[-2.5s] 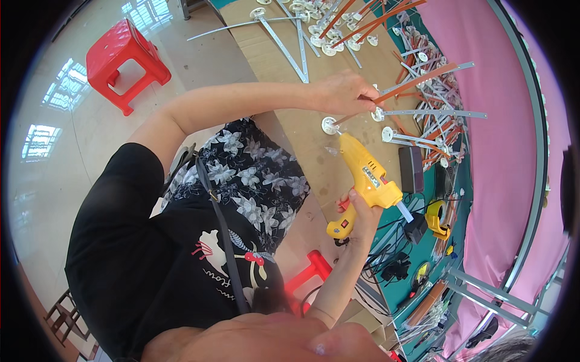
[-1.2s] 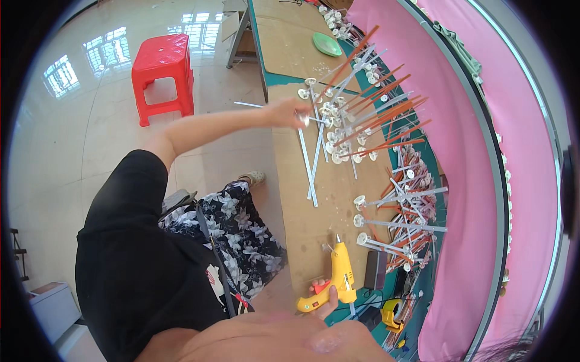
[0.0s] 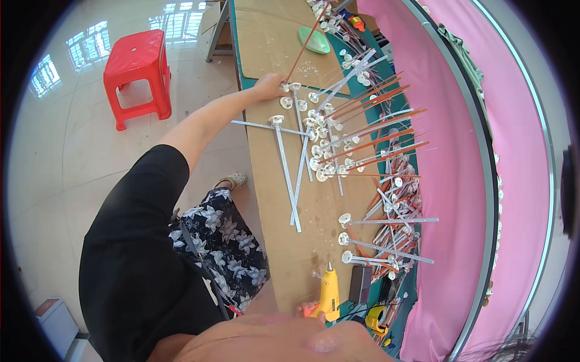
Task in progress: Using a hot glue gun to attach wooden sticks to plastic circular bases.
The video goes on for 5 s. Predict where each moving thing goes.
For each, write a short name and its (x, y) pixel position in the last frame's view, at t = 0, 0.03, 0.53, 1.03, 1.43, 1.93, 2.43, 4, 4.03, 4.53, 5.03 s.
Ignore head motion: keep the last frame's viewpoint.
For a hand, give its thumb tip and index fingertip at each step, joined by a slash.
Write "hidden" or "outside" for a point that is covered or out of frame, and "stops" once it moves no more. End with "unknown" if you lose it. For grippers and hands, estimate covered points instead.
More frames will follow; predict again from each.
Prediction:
orange and silver stick on white round base: (306, 43) (307, 44) (328, 49) (344, 61) (326, 57) (332, 74) (332, 74) (332, 74) (332, 74) hidden hidden
orange and silver stick on white round base: hidden hidden hidden hidden hidden hidden hidden (384, 228) (386, 227) (384, 197) (365, 222)
left hand: (285, 95)/(283, 84) (285, 94)/(283, 83) (303, 81)/(308, 73) (301, 92)/(308, 84) (296, 85)/(304, 78) (302, 70)/(305, 64) (347, 222)/(354, 218) (356, 217)/(356, 215) (358, 217)/(357, 214) (349, 220)/(348, 216) (328, 235)/(331, 230)
right hand: (324, 313)/(316, 303) (323, 313)/(316, 303) (315, 322)/(308, 313) (324, 317)/(315, 307) (319, 318)/(311, 308) (322, 313)/(314, 303) (321, 306)/(314, 296) (320, 304)/(312, 294) (320, 304)/(313, 294) (320, 305)/(313, 295) (315, 301)/(316, 292)

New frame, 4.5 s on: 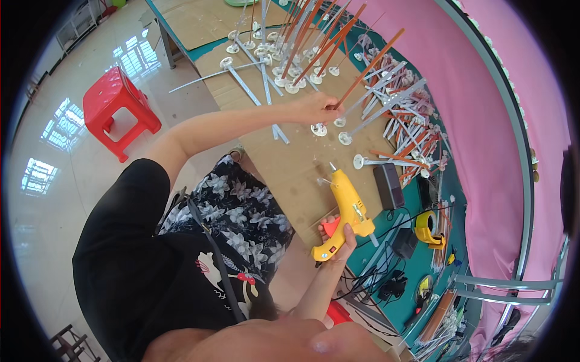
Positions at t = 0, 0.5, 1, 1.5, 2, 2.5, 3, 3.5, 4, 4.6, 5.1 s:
yellow hot glue gun: (350, 208) (345, 202) (334, 196) (333, 191) (334, 189) (335, 189) (336, 191) (338, 190) (348, 204) (336, 201) (332, 197)
orange and silver stick on white round base: (362, 78) (354, 110) (346, 103) (348, 106) (348, 105) (348, 105) (346, 103) (349, 110) (340, 109) (345, 109) (350, 114)
left hand: (337, 117)/(337, 115) (320, 140)/(325, 135) (325, 133)/(325, 129) (326, 132)/(325, 128) (327, 132)/(326, 129) (326, 132)/(326, 128) (325, 131)/(325, 128) (325, 135)/(327, 133) (320, 139)/(325, 136) stops
right hand: (349, 225)/(337, 216) (335, 219)/(336, 209) (319, 210)/(324, 202) (319, 205)/(324, 199) (320, 204)/(324, 200) (321, 204)/(325, 200) (324, 205)/(327, 200) (325, 205)/(328, 201) (336, 220)/(341, 211) (323, 218)/(329, 211) (317, 214)/(323, 207)

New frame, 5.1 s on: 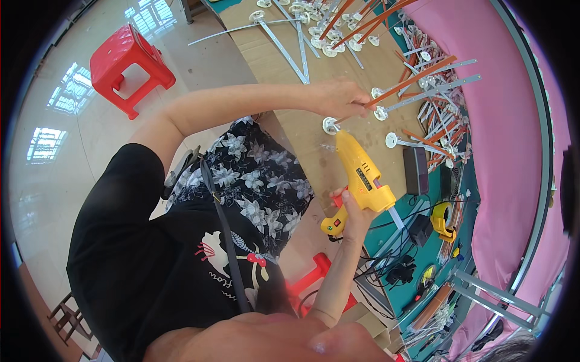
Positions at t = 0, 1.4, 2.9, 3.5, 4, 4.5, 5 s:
yellow hot glue gun: (362, 176) (362, 173) (363, 173) (378, 184) stops
orange and silver stick on white round base: (394, 91) (393, 89) (394, 93) (397, 102) (399, 111) (370, 27) outside
left hand: (360, 108)/(368, 109) (359, 108)/(367, 109) (361, 113)/(369, 113) (343, 125)/(357, 113) (329, 136)/(345, 124) (318, 93)/(320, 81) (279, 14)/(279, 5)
right hand: (345, 191)/(351, 183) (346, 188)/(352, 184) (348, 190)/(352, 187) (363, 198)/(367, 191) (367, 197)/(365, 190) (372, 203)/(365, 192) (373, 206)/(364, 195)

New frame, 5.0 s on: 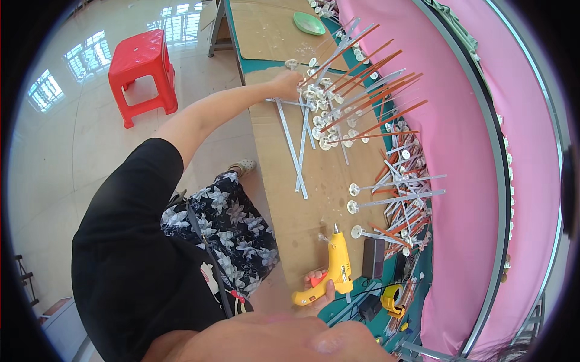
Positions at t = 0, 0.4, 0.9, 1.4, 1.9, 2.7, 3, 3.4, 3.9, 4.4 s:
yellow hot glue gun: (338, 266) (338, 266) (338, 266) (336, 264) (337, 264) (330, 260) (330, 256) stops
orange and silver stick on white round base: (341, 54) (338, 59) (351, 67) hidden hidden hidden hidden hidden hidden hidden
orange and silver stick on white round base: (400, 199) (400, 199) (400, 199) (400, 199) (398, 194) (376, 194) stops
left hand: (297, 96)/(300, 87) (291, 99)/(290, 91) (293, 98)/(296, 87) (359, 196)/(366, 184) (378, 203)/(376, 198) (350, 201)/(353, 198) stops
right hand: (331, 282)/(325, 272) (331, 283)/(325, 272) (330, 281)/(325, 271) (329, 278)/(323, 268) (329, 277)/(322, 267) (315, 268)/(320, 264) (315, 265)/(322, 262) stops

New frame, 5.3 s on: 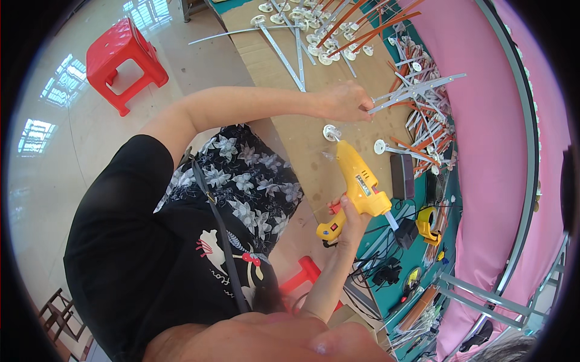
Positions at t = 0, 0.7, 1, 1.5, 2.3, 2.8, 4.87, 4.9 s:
yellow hot glue gun: (359, 182) (358, 182) (352, 175) (349, 172) (348, 172) (349, 172) (369, 183) (369, 182)
orange and silver stick on white round base: (393, 102) (388, 105) (382, 96) (383, 99) (383, 98) (381, 98) (378, 95) (377, 94)
left hand: (367, 119)/(365, 117) (359, 119)/(359, 115) (356, 111)/(364, 110) (353, 113)/(360, 114) (352, 112)/(360, 113) (351, 109)/(360, 112) (315, 134)/(333, 120) (313, 134)/(331, 121)
right hand: (345, 196)/(348, 193) (342, 196)/(347, 190) (336, 189)/(340, 184) (334, 188)/(338, 184) (331, 189)/(339, 182) (333, 188)/(339, 184) (361, 197)/(355, 191) (360, 196)/(354, 190)

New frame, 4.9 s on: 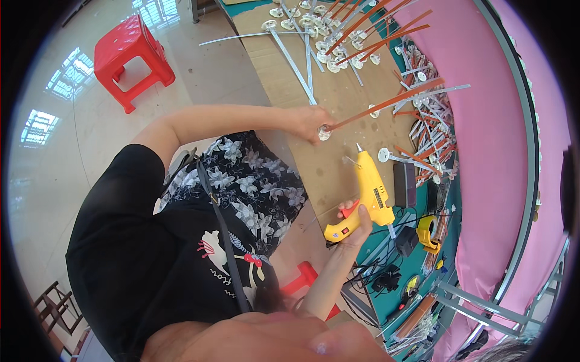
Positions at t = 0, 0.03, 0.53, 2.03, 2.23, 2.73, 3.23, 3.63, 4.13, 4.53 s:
orange and silver stick on white round base: (384, 105) (383, 105) (384, 113) hidden outside outside outside outside outside hidden
orange and silver stick on white round base: (422, 96) (422, 96) (422, 96) (422, 96) (422, 96) (421, 91) (429, 125) (428, 110) (406, 104) (404, 108)
left hand: (320, 141)/(338, 128) (318, 141)/(337, 128) (322, 140)/(327, 131) (244, 15)/(245, 1) (271, 29)/(276, 17) (398, 109)/(402, 94) (399, 121)/(409, 114) (398, 121)/(397, 118) (380, 123)/(375, 120) (379, 123)/(375, 121)
right hand: (363, 206)/(357, 199) (362, 205)/(357, 198) (360, 201)/(353, 197) (364, 214)/(353, 205) (364, 213)/(353, 203) (357, 209)/(349, 200) (357, 207)/(349, 199) (357, 208)/(348, 199) (354, 204)/(358, 197) (348, 196)/(355, 191)

